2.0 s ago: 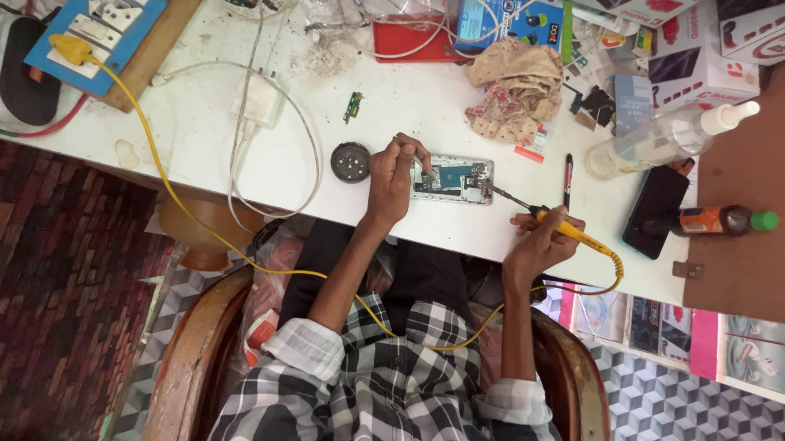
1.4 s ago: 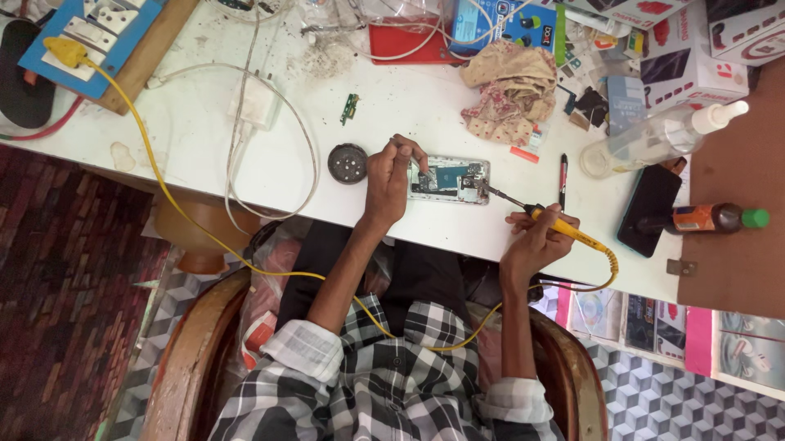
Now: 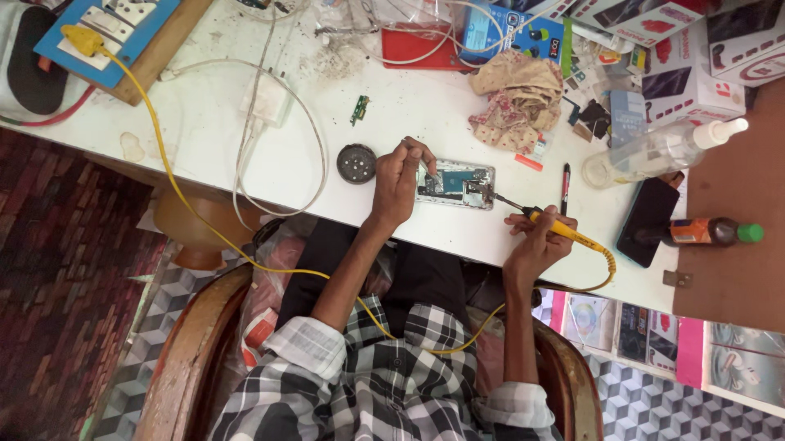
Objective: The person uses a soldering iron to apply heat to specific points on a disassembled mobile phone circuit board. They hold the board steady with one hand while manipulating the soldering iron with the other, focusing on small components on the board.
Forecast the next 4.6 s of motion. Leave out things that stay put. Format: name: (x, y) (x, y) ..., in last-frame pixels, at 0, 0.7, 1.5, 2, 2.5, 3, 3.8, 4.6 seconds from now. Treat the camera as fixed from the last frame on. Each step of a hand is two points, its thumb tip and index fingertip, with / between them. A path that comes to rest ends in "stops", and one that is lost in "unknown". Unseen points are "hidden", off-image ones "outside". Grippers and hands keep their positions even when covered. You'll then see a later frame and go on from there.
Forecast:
thin metal tweezers: (422, 169) (422, 169) (436, 167) (437, 147) hidden hidden (425, 145) (426, 145)
left hand: (418, 146)/(431, 161) (417, 147)/(430, 160) (438, 139)/(449, 152) (443, 131)/(449, 146) (430, 191)/(425, 149) (435, 193)/(435, 176) (438, 165)/(408, 149) (434, 167)/(412, 164)
right hand: (553, 208)/(545, 219) (554, 210)/(545, 220) (569, 213)/(550, 219) (568, 212)/(551, 220) (574, 213)/(559, 219) (572, 211)/(558, 216) (567, 217)/(560, 214) (563, 213)/(556, 213)

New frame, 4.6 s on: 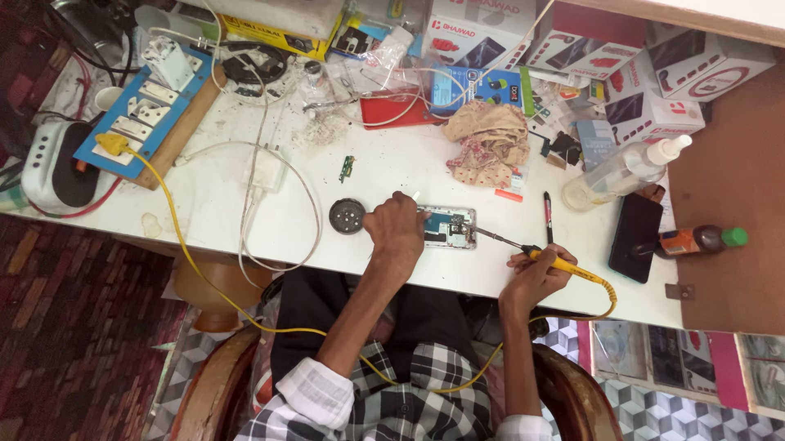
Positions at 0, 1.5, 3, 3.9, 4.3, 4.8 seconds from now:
thin metal tweezers: (415, 197) hidden (412, 196) (416, 213) (400, 204) (404, 213)
left hand: (425, 217)/(404, 216) (418, 232)/(429, 214) (412, 219)/(403, 190) (416, 194)/(427, 209) (394, 186)/(409, 190) (399, 191)/(409, 201)

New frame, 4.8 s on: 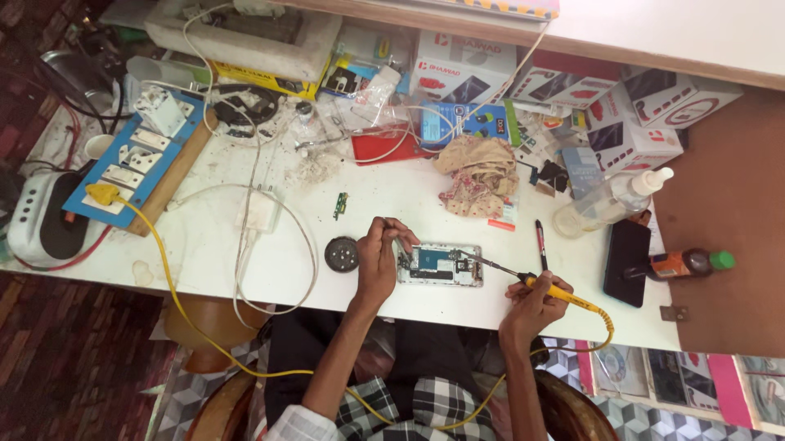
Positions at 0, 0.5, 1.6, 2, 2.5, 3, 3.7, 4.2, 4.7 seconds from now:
thin metal tweezers: (399, 245) (400, 245) (406, 247) (403, 247) (404, 247) (408, 251) (413, 255) stops
left hand: (393, 224)/(403, 232) (394, 225)/(405, 233) (398, 227)/(411, 233) (394, 226)/(407, 233) (395, 227)/(408, 233) (402, 233)/(413, 242) (415, 247)/(425, 251) (411, 245)/(419, 246) (415, 243)/(429, 242)

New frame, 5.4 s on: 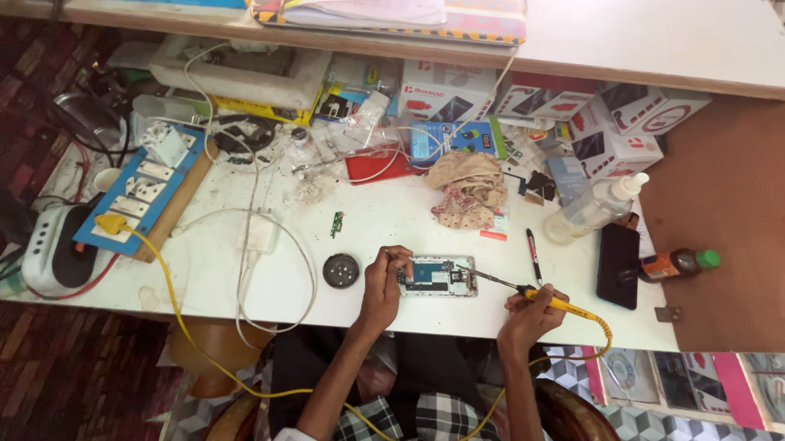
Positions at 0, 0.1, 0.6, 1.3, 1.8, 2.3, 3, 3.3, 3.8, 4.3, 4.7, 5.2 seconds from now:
left hand: (397, 255)/(410, 256) (397, 255)/(410, 254) (402, 264)/(411, 260) (389, 256)/(399, 263) (380, 257)/(393, 259) (384, 256)/(394, 261) (382, 254)/(392, 258) (386, 258)/(397, 261) (380, 254)/(391, 258) (380, 254)/(392, 258) (385, 256)/(396, 262) (390, 266)/(404, 268)

